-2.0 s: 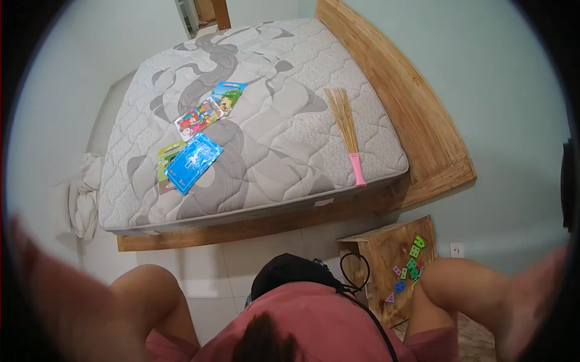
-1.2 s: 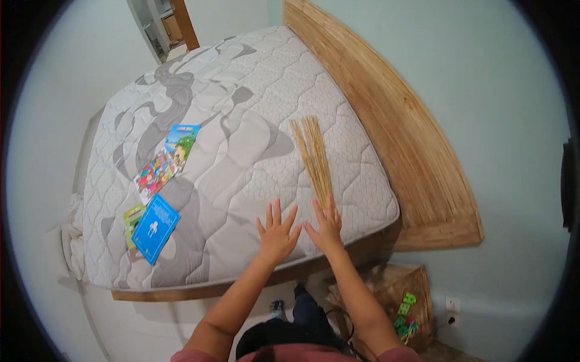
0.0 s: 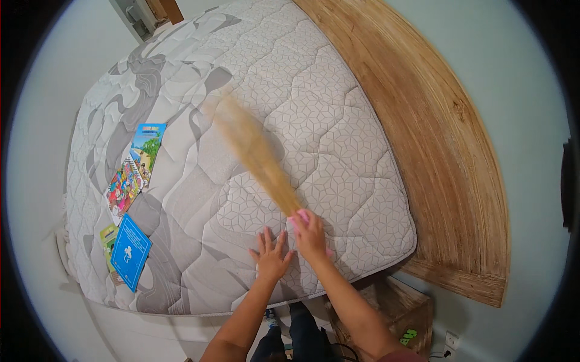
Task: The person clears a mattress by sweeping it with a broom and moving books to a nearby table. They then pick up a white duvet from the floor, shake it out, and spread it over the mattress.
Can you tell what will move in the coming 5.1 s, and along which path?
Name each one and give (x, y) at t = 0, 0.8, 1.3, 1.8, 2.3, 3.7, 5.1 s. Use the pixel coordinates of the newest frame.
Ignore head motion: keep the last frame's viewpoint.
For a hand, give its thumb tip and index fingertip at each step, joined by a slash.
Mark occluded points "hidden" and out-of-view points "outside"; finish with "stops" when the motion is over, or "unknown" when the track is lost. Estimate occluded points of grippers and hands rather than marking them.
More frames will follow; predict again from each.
straw broom with pink handle: (270, 176) (278, 213) (291, 214) (256, 228) (206, 237) (199, 217) (199, 217)
blue book with white figure: (130, 252) (130, 252) (130, 252) (130, 252) (130, 252) (139, 258) (153, 299)
green activity book: (109, 243) (109, 243) (109, 243) (109, 243) (109, 243) (122, 259) (152, 261)
left hand: (292, 254)/(281, 233) (286, 266)/(278, 244) (241, 284)/(230, 267) (205, 297)/(197, 280) (204, 297)/(198, 281) (144, 276)/(134, 264) (141, 272)/(151, 275)
right hand: (300, 228)/(299, 212) (321, 256)/(316, 243) (304, 271)/(304, 255) (260, 278)/(260, 263) (231, 291)/(225, 277) (159, 241)/(160, 230) (160, 241)/(164, 233)

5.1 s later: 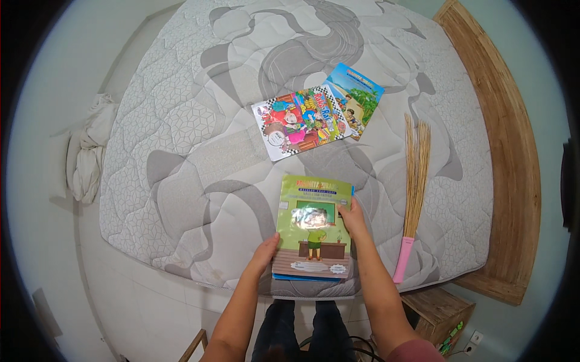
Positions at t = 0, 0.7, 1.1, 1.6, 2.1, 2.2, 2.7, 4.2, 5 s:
blue book with white figure: (310, 278) (353, 201) (309, 272) (355, 180) (331, 172) (330, 172) (368, 209) (346, 193) (379, 200)
green activity book: (314, 226) (301, 224) (309, 260) (324, 179) (329, 176) (328, 176) (307, 174) (341, 196) (370, 203)
Raka Rai checkered cartoon book: (302, 122) (304, 121) (317, 203) (327, 225) (336, 219) (336, 220) (337, 221) (348, 246) (378, 235)
book with beach cover: (354, 98) (354, 98) (354, 98) (354, 98) (341, 99) (340, 100) (354, 142) hidden hidden
left hand: (275, 236)/(284, 242) (286, 238)/(288, 237) (262, 224)/(286, 232) (300, 243)/(292, 234) (315, 239)/(306, 232) (316, 240)/(306, 232) (313, 237)/(303, 228) (313, 251)/(307, 245) (325, 241)/(324, 238)
right hand: (337, 205)/(341, 196) (305, 146)/(306, 150) (345, 212)/(342, 204) (348, 232)/(353, 230) (349, 135)/(349, 140) (348, 136)/(349, 140) (376, 172)/(374, 162) (360, 234)/(368, 220) (388, 236)/(395, 228)

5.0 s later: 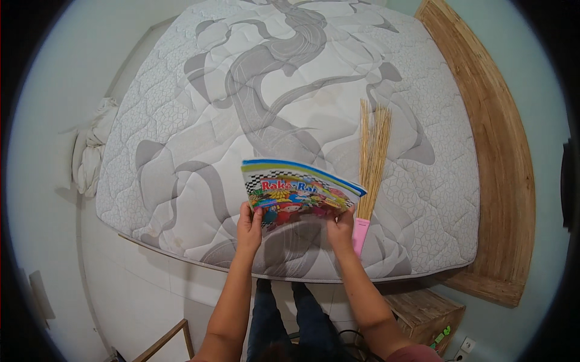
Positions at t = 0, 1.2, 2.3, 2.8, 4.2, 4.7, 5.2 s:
blue book with white figure: (304, 167) (438, 249) (449, 306) (468, 278) (405, 201) (378, 274) (405, 248)
green activity book: (299, 171) (433, 251) (446, 306) (466, 278) (404, 203) hidden hidden
Raka Rai checkered cartoon book: (297, 197) (413, 280) (431, 322) (457, 292) (399, 235) (399, 233) (432, 220)
left hand: (260, 208)/(260, 206) (384, 268)/(383, 261) (422, 304)/(423, 299) (445, 275)/(445, 271) (372, 234)/(368, 231) (373, 225)/(369, 225) (401, 216)/(398, 212)
right hand: (331, 212)/(338, 204) (405, 300)/(414, 300) (417, 330)/(424, 332) (440, 307)/(447, 308) (409, 245)/(421, 238) (407, 240)/(412, 239) (434, 244)/(435, 243)

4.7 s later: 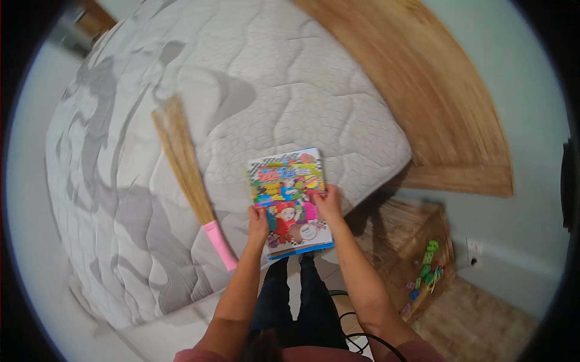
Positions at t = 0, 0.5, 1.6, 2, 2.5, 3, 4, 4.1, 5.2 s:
straw broom with pink handle: (195, 190) (195, 190) (195, 190) (195, 190) (195, 190) (195, 190) (248, 169) (255, 171) (302, 136)
blue book with white figure: (302, 251) (298, 224) (362, 286) (364, 286) (392, 276) (401, 272) hidden hidden hidden
Raka Rai checkered cartoon book: (290, 203) (295, 186) (394, 250) (395, 250) (422, 246) (430, 246) stops
lime green notched toy piece: (432, 246) (432, 246) (434, 245) (434, 258) (436, 265) hidden hidden hidden hidden
lime green square block: (429, 258) (429, 258) (431, 260) (429, 267) (427, 275) hidden hidden hidden hidden
dark green pentagon block: (425, 277) (425, 277) (425, 277) (427, 286) (426, 289) hidden hidden hidden hidden
left hand: (261, 207)/(259, 209) (266, 196)/(264, 190) (373, 238)/(370, 238) (374, 240)/(372, 239) (408, 231)/(405, 228) (409, 236)/(405, 221) (276, 266)/(263, 252) (277, 264)/(262, 248) (251, 289)/(232, 281)
right hand: (314, 195)/(322, 187) (334, 199)/(337, 195) (419, 250)/(427, 241) (421, 264)/(428, 256) (414, 258)/(427, 249) (425, 255)/(436, 247) (290, 219)/(289, 193) (303, 215)/(300, 189) (313, 195)/(319, 175)

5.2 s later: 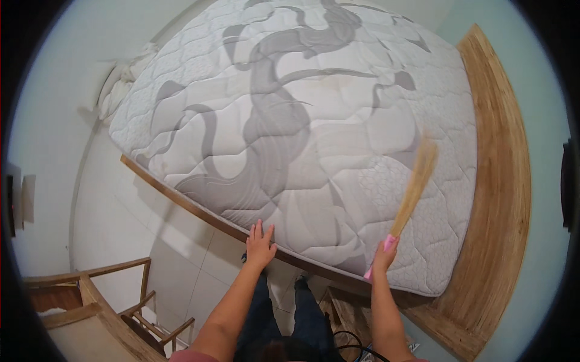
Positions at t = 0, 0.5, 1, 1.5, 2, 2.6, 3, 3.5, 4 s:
straw broom with pink handle: (407, 206) (247, 207) (310, 182) (250, 189) (250, 191) (251, 188) (250, 189) (190, 159) (324, 183)
left hand: (274, 246)/(273, 226) (259, 251)/(261, 233) (268, 224)/(264, 215) (261, 216)/(261, 212) (260, 217)/(257, 213) (262, 215)/(260, 212) (260, 214)/(259, 211) (187, 193)/(184, 188) (246, 223)/(243, 203)
right hand: (380, 241)/(394, 235) (282, 253)/(285, 232) (307, 231)/(321, 217) (311, 174)/(320, 160) (312, 175)/(315, 170) (319, 176)/(321, 176) (302, 191)/(299, 197) (214, 268)/(214, 251) (287, 231)/(312, 227)

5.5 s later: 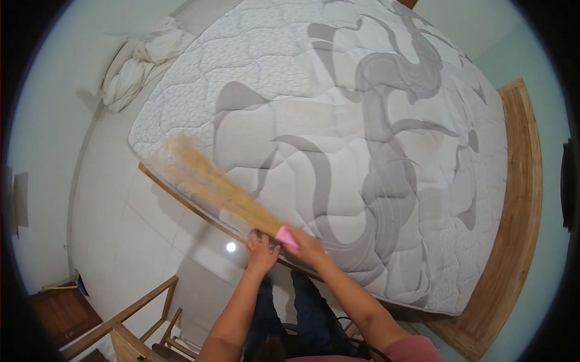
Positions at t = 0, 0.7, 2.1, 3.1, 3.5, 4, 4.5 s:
straw broom with pink handle: (240, 204) (195, 185) (205, 99) (160, 79) (200, 133) (233, 26) (274, 31)
left hand: (276, 249)/(268, 229) (222, 236)/(216, 215) (140, 157)/(146, 141) (142, 126)/(153, 119) (146, 93)/(159, 86) (182, 50)/(194, 46) (214, 30)/(226, 27)
right hand: (287, 246)/(289, 224) (231, 233)/(237, 212) (181, 135)/(199, 130) (146, 113)/(160, 104) (187, 122)/(193, 139) (195, 51)/(208, 50) (240, 38)/(252, 43)

